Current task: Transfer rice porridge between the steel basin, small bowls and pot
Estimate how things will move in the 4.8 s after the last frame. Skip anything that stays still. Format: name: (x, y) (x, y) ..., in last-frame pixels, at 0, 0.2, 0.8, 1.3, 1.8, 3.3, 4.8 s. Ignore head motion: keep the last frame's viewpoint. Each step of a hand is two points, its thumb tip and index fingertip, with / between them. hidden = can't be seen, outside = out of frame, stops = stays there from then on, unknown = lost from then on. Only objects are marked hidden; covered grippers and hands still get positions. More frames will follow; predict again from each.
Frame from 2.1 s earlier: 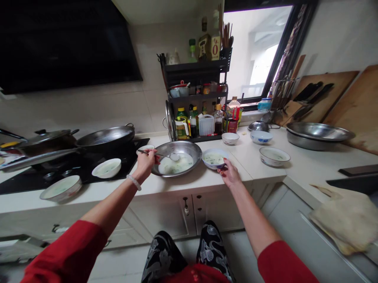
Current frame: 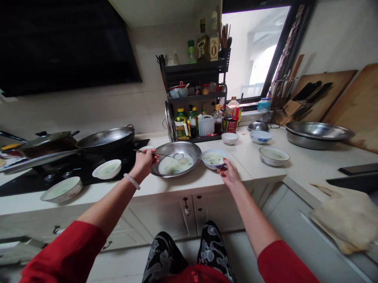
steel ladle: (164, 155) (168, 152) (194, 147) (198, 151) (171, 151) (164, 157) (164, 156)
left hand: (154, 152)/(156, 150) (156, 148)/(158, 146) (185, 143)/(187, 141) (191, 150)/(193, 149) (161, 148)/(162, 147) (154, 153)/(155, 152) (155, 153)/(157, 152)

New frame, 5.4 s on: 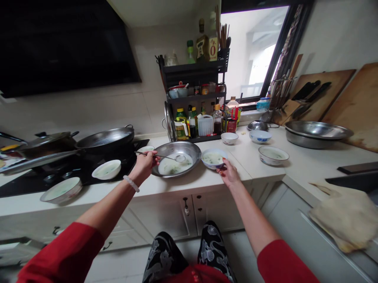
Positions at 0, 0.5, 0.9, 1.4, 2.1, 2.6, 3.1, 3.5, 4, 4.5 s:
steel ladle: (164, 156) (166, 154) (169, 152) (180, 147) (202, 153) (166, 153) (164, 155) (162, 157) (163, 157) (168, 152)
left hand: (156, 153)/(156, 152) (156, 151)/(158, 150) (159, 149)/(161, 148) (168, 143)/(170, 141) (198, 158)/(201, 156) (158, 151)/(159, 149) unknown

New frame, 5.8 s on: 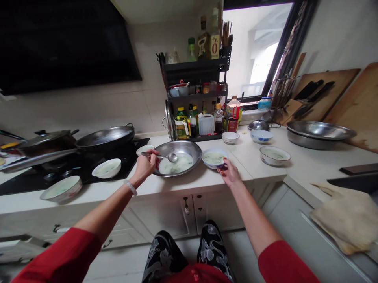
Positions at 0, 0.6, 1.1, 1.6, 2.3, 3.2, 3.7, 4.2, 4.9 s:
steel ladle: (162, 156) (163, 160) (162, 159) (162, 156) hidden (198, 149) (165, 154) (163, 162) (162, 159)

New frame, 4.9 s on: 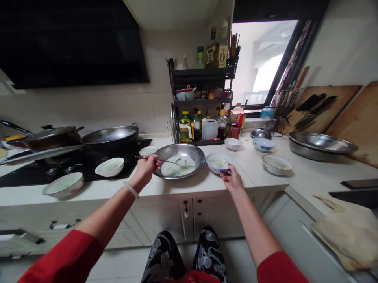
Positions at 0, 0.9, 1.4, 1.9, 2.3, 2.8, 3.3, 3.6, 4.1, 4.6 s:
steel ladle: (166, 161) (198, 152) (191, 150) (166, 161) (168, 162) (167, 160) (168, 160) (168, 159) (169, 158) (176, 151)
left hand: (155, 157)/(157, 156) (191, 148)/(192, 147) (183, 151)/(185, 150) (161, 161)/(164, 159) (157, 159)/(159, 157) (157, 157)/(159, 155) (157, 156)/(159, 154) (158, 156)/(160, 154) (160, 154)/(161, 153) (166, 147)/(168, 145)

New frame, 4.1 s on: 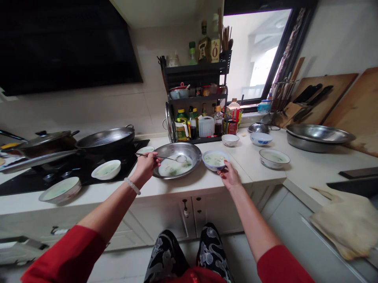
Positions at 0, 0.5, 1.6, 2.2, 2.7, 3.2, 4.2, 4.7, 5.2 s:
steel ladle: (165, 158) (171, 150) (202, 154) (168, 153) (163, 162) (162, 161) (176, 149) (199, 152) (196, 153)
left hand: (156, 155)/(157, 153) (161, 146)/(163, 145) (197, 163)/(201, 161) (160, 151)/(161, 148) (157, 162)/(159, 159) (152, 159)/(154, 157) (166, 145)/(167, 144) (195, 155)/(199, 155) (192, 167)/(197, 167)

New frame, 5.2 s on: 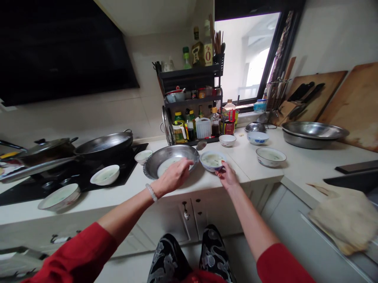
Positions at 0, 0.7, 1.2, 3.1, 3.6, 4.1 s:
steel ladle: (193, 155) (156, 172) (158, 177) (163, 178) stops
blue-and-white porridge bowl: (212, 161) (213, 161) (213, 162) (207, 147) (204, 144) (202, 144)
left hand: (188, 169)/(193, 168) (149, 172)/(150, 171) (158, 186)/(148, 177) (143, 185)/(144, 185) stops
right hand: (221, 161)/(221, 163) (221, 161)/(221, 163) (221, 160)/(220, 162) (213, 141)/(212, 142) (210, 140)/(209, 142) (208, 143)/(209, 143)

